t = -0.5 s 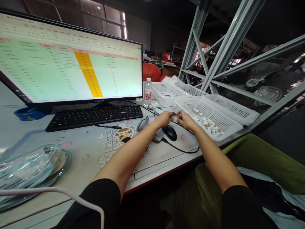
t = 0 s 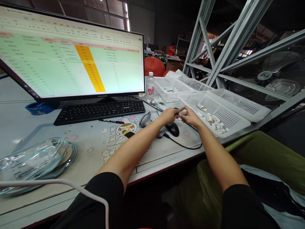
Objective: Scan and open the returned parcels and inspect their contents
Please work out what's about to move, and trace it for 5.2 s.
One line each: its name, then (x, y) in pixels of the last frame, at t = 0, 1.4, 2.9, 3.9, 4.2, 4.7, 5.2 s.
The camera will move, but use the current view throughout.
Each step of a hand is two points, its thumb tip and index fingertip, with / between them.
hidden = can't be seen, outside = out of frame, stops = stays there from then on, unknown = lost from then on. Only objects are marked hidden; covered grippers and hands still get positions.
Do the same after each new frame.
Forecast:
small white label sticker: (180, 114) (84, 163) (106, 161) (107, 160) (105, 158) (101, 164) (101, 164)
black marker pen: (112, 121) (101, 126) (109, 145) (110, 142) (96, 145) (81, 178) (96, 128)
left hand: (178, 116)/(178, 117) (73, 182)/(76, 174) (107, 185)/(106, 178) (106, 184)/(107, 177) (103, 183)/(104, 177) (81, 193)/(93, 183) (38, 192)/(46, 179)
right hand: (181, 117)/(181, 112) (101, 135)/(103, 135) (107, 157)/(107, 158) (108, 155)/(110, 156) (100, 150)/(103, 154) (71, 176)/(67, 187) (93, 124)/(106, 121)

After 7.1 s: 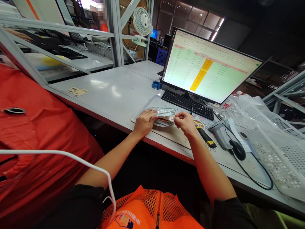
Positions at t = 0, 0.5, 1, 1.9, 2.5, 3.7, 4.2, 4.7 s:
clear zip pouch with light blue trim: (161, 116) (162, 117) (161, 119) (162, 117) (165, 118) (168, 124) (180, 165) (191, 209)
left hand: (157, 116)/(159, 112) (158, 115)/(160, 113) (159, 116)/(160, 114) (163, 119)/(162, 115) (164, 124)/(165, 119) (166, 123)/(160, 116) (172, 164)/(182, 130) (176, 211)/(187, 162)
right hand: (174, 119)/(176, 117) (178, 118)/(181, 116) (175, 120)/(179, 117) (171, 117)/(178, 118) (172, 119)/(179, 120) (184, 126)/(185, 124) (186, 143)/(175, 142) (182, 182)/(171, 188)

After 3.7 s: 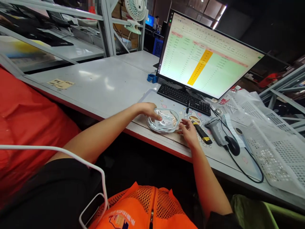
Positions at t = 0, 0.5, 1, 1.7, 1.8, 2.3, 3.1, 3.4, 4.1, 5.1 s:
clear zip pouch with light blue trim: (164, 121) (173, 167) (184, 228) (169, 214) (165, 208) (158, 190) (165, 182) (161, 190) (142, 199) (167, 120)
small white label sticker: hidden hidden hidden (161, 221) (156, 214) hidden hidden (154, 195) (143, 202) (167, 147)
left hand: (161, 120)/(155, 112) (166, 165)/(178, 127) (169, 212)/(182, 161) (161, 202)/(171, 161) (159, 198)/(168, 167) (156, 205)/(162, 171) (169, 184)/(173, 174) (172, 193)/(184, 169) (148, 174)/(146, 172) (176, 110)/(176, 108)
right hand: (180, 122)/(182, 120) (181, 143)/(170, 141) (176, 182)/(164, 189) (179, 172)/(179, 177) (185, 171)/(186, 177) (174, 177)/(175, 183) (176, 177)/(175, 180) (184, 181)/(185, 185) (160, 215)/(157, 223) (232, 139)/(231, 135)

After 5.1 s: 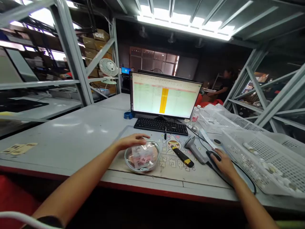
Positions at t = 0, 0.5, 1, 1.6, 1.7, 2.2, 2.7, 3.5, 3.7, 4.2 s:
clear zip pouch with light blue trim: (142, 156) (154, 158) stops
small white label sticker: (148, 189) (155, 159) stops
left hand: (147, 143)/(149, 140) (146, 126)/(145, 122) (149, 131)/(146, 125) (151, 130)/(146, 124) (151, 129)/(147, 124) (150, 129)/(147, 124) (150, 129)/(146, 123) (150, 130)/(148, 125) stops
right hand: (212, 154)/(211, 149) (211, 159)/(210, 153) stops

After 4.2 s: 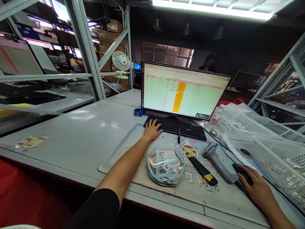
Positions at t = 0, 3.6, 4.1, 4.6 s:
black computer mouse: (243, 174) (248, 178) stops
right hand: (239, 174)/(238, 166) (213, 193)/(213, 176) (229, 197)/(226, 180) (211, 163)/(220, 156)

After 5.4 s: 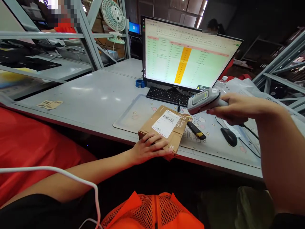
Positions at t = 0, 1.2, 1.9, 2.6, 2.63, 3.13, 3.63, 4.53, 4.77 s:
brown cardboard box: (163, 130) (147, 110) (149, 112) (151, 116) (151, 116) (150, 116) (149, 116) stops
grey barcode scanner: (206, 101) (205, 113) stops
black and yellow utility knife: (195, 130) (195, 130) (190, 124) (187, 120) (187, 120) (189, 122) (196, 131) (182, 124) (180, 131)
left hand: (161, 148)/(171, 151) (141, 118)/(125, 99) (140, 119)/(130, 101) (140, 125)/(141, 112) (140, 125)/(141, 112) (142, 126)/(141, 115) unknown
right hand: (219, 100)/(222, 103) (190, 105)/(194, 102) (188, 122)/(189, 120) (174, 104)/(176, 112) (175, 104)/(176, 111) (173, 106)/(177, 115) (185, 113)/(187, 120) (171, 106)/(173, 113) (170, 111)/(174, 119)

